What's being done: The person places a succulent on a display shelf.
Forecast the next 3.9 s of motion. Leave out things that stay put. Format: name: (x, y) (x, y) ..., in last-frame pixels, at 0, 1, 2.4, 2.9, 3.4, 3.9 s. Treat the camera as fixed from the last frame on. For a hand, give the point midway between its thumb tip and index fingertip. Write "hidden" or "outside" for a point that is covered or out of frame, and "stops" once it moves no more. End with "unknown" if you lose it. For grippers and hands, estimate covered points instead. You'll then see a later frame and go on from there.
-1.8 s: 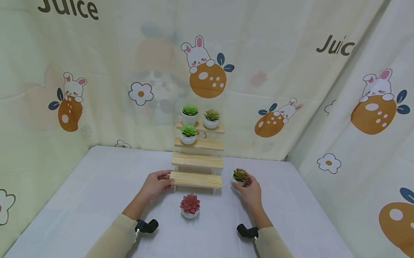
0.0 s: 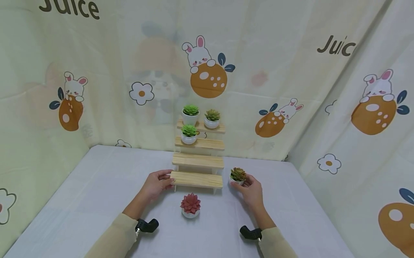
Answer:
brownish-green succulent in white pot: (238, 177) (234, 167) (222, 145) (216, 139) (212, 138) (210, 138)
right hand: (242, 176) (238, 166) (227, 145) (221, 140) (217, 138) (216, 138)

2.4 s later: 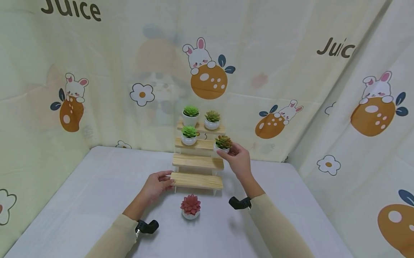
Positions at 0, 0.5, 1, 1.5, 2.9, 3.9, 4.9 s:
brownish-green succulent in white pot: (223, 145) (216, 140) (212, 139) stops
right hand: (227, 145) (221, 141) (217, 139) (216, 139) (227, 149) (211, 199) (198, 204)

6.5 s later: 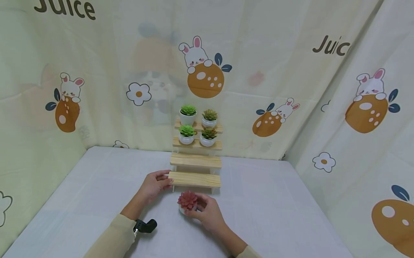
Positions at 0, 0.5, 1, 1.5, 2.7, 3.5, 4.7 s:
red succulent in white pot: (188, 203) (185, 196) (185, 184) (186, 167) (185, 156) stops
right hand: (195, 200) (192, 194) (192, 182) (193, 166) (191, 154) stops

